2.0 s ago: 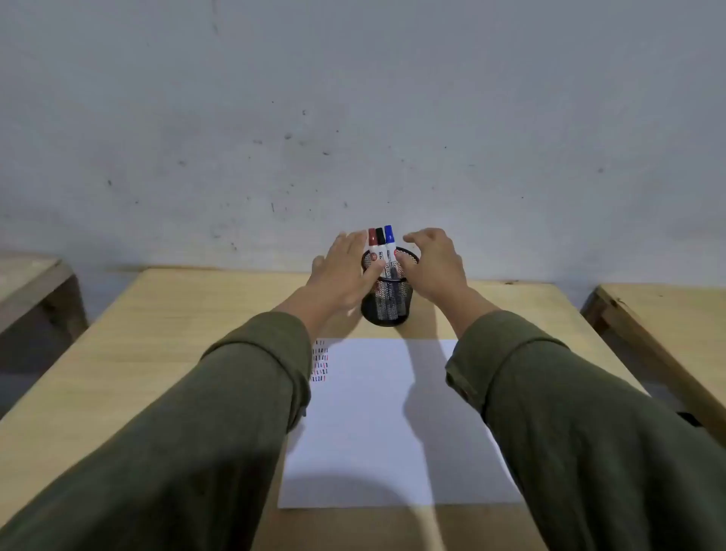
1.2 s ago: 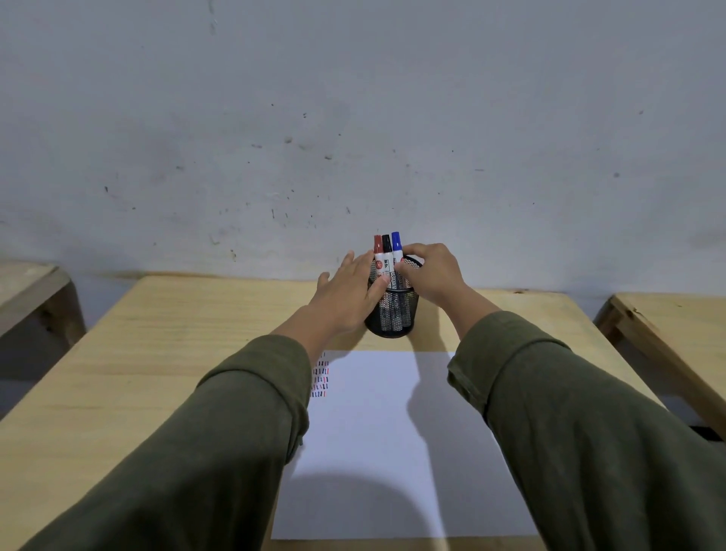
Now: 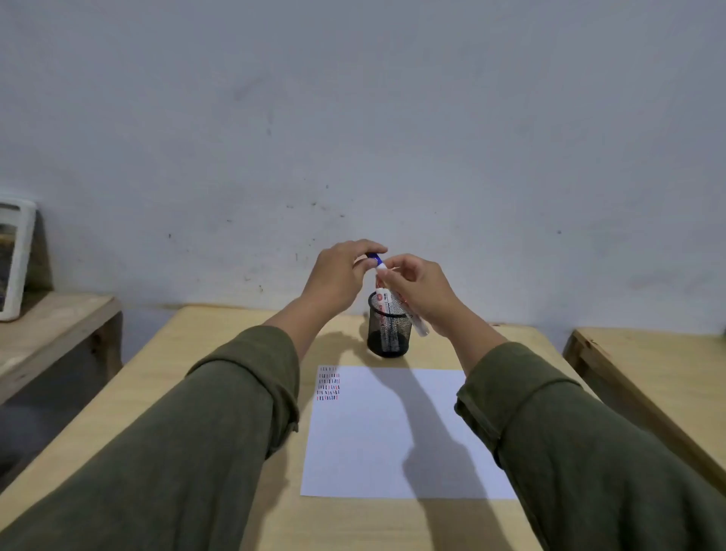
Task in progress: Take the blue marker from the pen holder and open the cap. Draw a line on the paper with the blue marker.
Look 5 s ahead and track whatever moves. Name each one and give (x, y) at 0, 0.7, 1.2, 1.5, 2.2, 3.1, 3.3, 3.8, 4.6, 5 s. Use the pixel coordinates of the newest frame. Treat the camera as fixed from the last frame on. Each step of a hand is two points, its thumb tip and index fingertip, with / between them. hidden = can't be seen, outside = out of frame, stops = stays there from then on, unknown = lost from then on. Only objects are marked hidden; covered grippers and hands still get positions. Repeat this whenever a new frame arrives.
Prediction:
blue marker: (399, 296) (388, 290) (409, 307) (422, 316) (376, 379) (357, 390) (356, 390) (355, 390) (371, 386) (390, 359)
blue marker cap: (373, 258) (339, 292) (354, 304) (329, 318) (291, 391) (292, 393) (292, 393) (292, 393) (293, 396) (306, 362)
left hand: (371, 258)/(384, 247) (340, 290)/(349, 285) (354, 301)/(361, 299) (318, 305)/(331, 318) (302, 391)/(293, 391) (315, 418)/(267, 377) (314, 418)/(267, 377) (314, 418)/(267, 377) (299, 397)/(303, 372) (306, 366)/(314, 358)
right hand: (381, 270)/(379, 272) (393, 273)/(392, 271) (378, 283)/(360, 295) (385, 297)/(369, 304) (339, 381)/(341, 377) (329, 396)/(328, 395) (329, 399)/(328, 397) (327, 400)/(326, 399) (337, 384)/(333, 378) (359, 349)/(356, 334)

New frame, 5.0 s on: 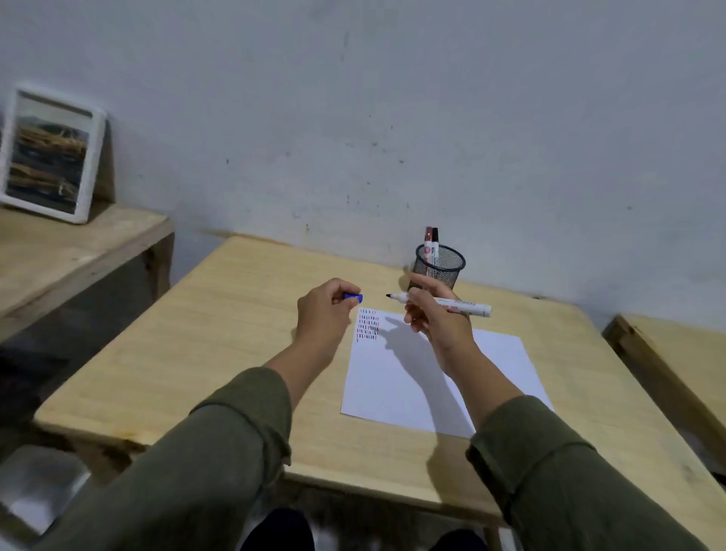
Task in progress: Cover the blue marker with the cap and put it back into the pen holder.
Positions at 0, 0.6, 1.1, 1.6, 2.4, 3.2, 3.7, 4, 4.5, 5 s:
blue marker: (440, 304) (464, 271) (467, 271) (464, 272) (422, 265) (462, 220) (449, 253) (444, 258) (437, 263) (437, 263)
blue marker cap: (354, 298) (402, 260) (415, 267) (415, 267) (391, 233) (477, 186) (454, 225) (448, 235) (440, 236) (440, 236)
left hand: (353, 301)/(363, 295) (394, 262)/(407, 252) (413, 262)/(423, 259) (411, 252)/(420, 269) (387, 235)/(399, 224) (434, 243)/(418, 226) (433, 251)/(424, 240) stops
right hand: (409, 292)/(407, 278) (433, 259)/(431, 244) (433, 262)/(444, 263) (437, 258)/(431, 244) (439, 263)/(430, 261) (456, 219)/(479, 172) (447, 254)/(451, 216) (443, 258)/(445, 227) (443, 253)/(433, 221) (439, 248)/(440, 228)

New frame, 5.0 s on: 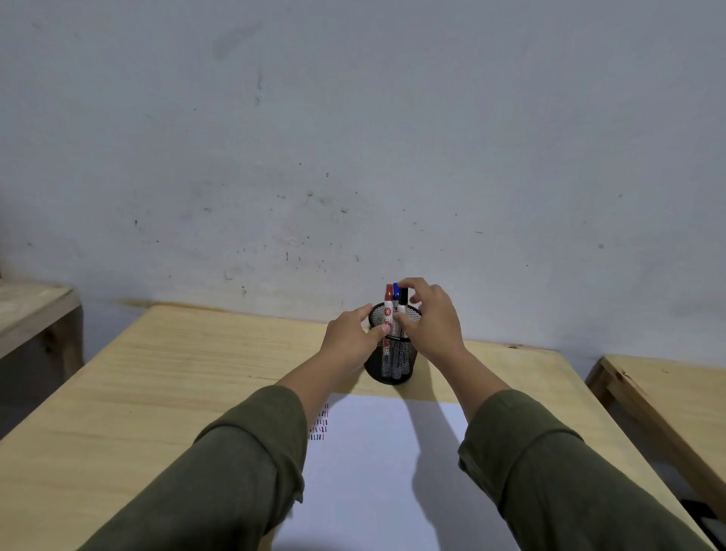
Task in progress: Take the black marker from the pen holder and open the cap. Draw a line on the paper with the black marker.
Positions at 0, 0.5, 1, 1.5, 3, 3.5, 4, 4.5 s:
black marker: (402, 324) (412, 292) (410, 301) (397, 326) (377, 460) (350, 456) (345, 458) (344, 458)
black marker cap: (403, 295) (418, 260) (375, 249) (327, 319) (274, 435) (276, 442) stops
left hand: (388, 323)/(374, 303) (395, 274)/(389, 258) (382, 244)/(388, 235) (330, 307)/(334, 311) (288, 439)/(280, 437) (306, 463)/(277, 451) (306, 461)/(279, 446) (306, 459)/(279, 433)
right hand: (396, 310)/(396, 285) (411, 277)/(437, 229) (394, 291)/(407, 255) (403, 311)/(420, 277) (337, 437)/(338, 427) (323, 441)/(319, 444) (320, 443)/(318, 447) (319, 446)/(317, 449)

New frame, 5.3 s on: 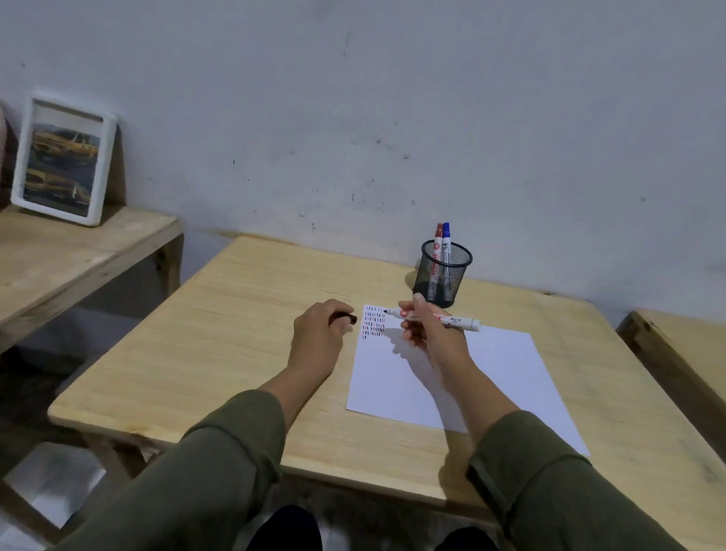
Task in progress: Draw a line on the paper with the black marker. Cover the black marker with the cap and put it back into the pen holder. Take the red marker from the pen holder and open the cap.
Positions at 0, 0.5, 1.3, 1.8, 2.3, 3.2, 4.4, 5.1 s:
black marker: (433, 318) (475, 276) (489, 261) (497, 268) (460, 253) (460, 225) (442, 260) (439, 262)
red marker: (437, 258) (437, 258) (437, 258) (437, 258) (437, 258) (437, 258) (437, 258) (443, 232)
black marker cap: (345, 318) (403, 270) (434, 253) (444, 252) (426, 228) (470, 197) (445, 231) (436, 230)
red marker cap: (439, 229) (439, 229) (439, 229) (439, 229) (439, 229) (439, 229) (439, 229) (452, 207)
left hand: (342, 318)/(354, 312) (389, 273)/(398, 263) (429, 244)/(432, 243) (439, 246)/(443, 237) (419, 222)/(421, 210) (439, 244)/(424, 228) (436, 249)/(424, 235) (430, 224)/(424, 217)
right hand: (411, 299)/(398, 306) (446, 264)/(440, 257) (457, 249)/(452, 245) (468, 247)/(460, 230) (488, 221)/(443, 231) (459, 217)/(471, 185) (436, 237)/(437, 219) (447, 216)/(461, 188)

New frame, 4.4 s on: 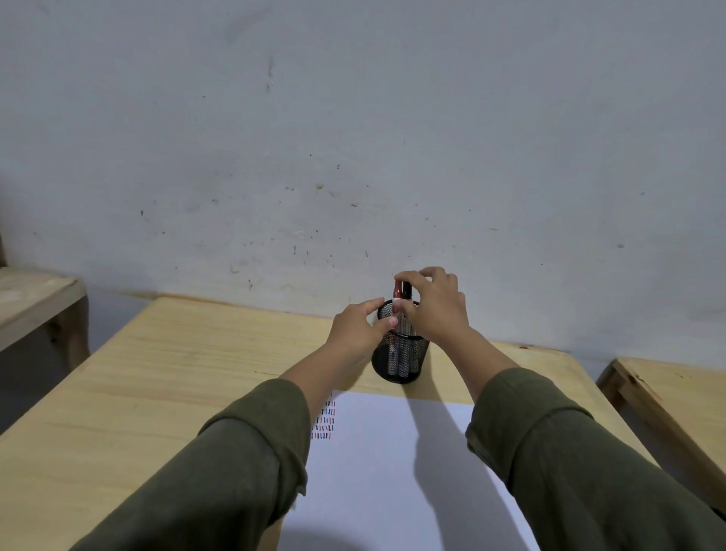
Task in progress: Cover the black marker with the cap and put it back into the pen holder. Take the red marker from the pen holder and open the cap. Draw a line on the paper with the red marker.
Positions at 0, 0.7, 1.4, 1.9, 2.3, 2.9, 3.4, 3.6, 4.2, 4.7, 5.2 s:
red marker: (396, 322) (402, 300) (396, 320) (448, 355) (470, 377) (471, 408) (388, 463) (380, 465) (366, 458) stops
red marker cap: (398, 289) (410, 269) (357, 275) (362, 332) (381, 341) (310, 356) (283, 431) (283, 434) (293, 434) stops
left hand: (395, 316)/(382, 295) (385, 289)/(378, 278) (346, 266)/(358, 255) (355, 325)/(362, 321) (381, 335)/(388, 333) (309, 348)/(316, 365) (302, 437)/(298, 434) (305, 441)/(299, 433) (310, 464)/(290, 437) stops
right hand: (396, 298)/(396, 274) (406, 280)/(419, 245) (387, 311)/(395, 295) (409, 325)/(411, 315) (409, 331)/(397, 335) (415, 363)/(404, 362) (353, 432)/(345, 422) (343, 437)/(337, 427) (331, 443)/(329, 441) (327, 445)/(327, 442) (328, 449)/(328, 446)

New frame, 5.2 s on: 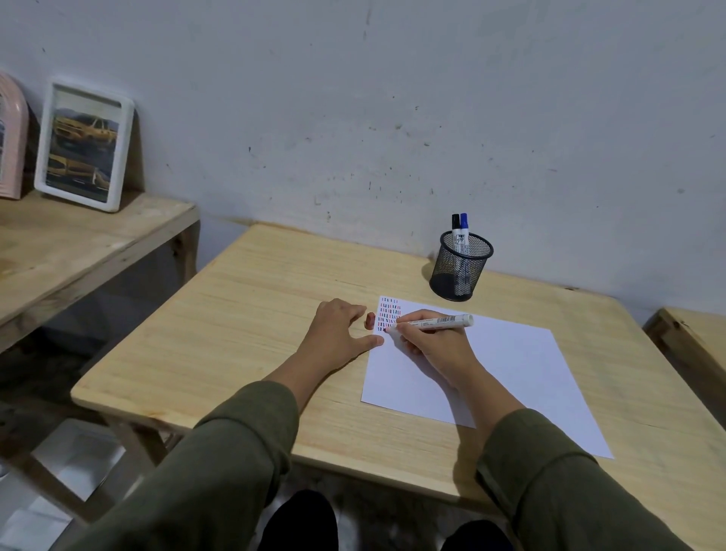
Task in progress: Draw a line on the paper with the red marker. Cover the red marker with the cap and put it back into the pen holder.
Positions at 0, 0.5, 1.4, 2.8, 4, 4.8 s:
red marker: (431, 324) (455, 314) (535, 250) (527, 254) (485, 229) (457, 234)
red marker cap: (370, 320) (367, 307) (461, 241) (467, 246) (503, 184) (462, 210)
left hand: (384, 339)/(366, 324) (374, 311)/(380, 306) (449, 244)/(460, 237) (463, 238)/(477, 243) (448, 216)/(448, 207) (449, 240)/(441, 227)
right hand: (400, 326)/(399, 327) (422, 306)/(418, 305) (497, 244)/(498, 244) (487, 246)/(490, 250) (486, 220)/(516, 166) (459, 225)/(460, 199)

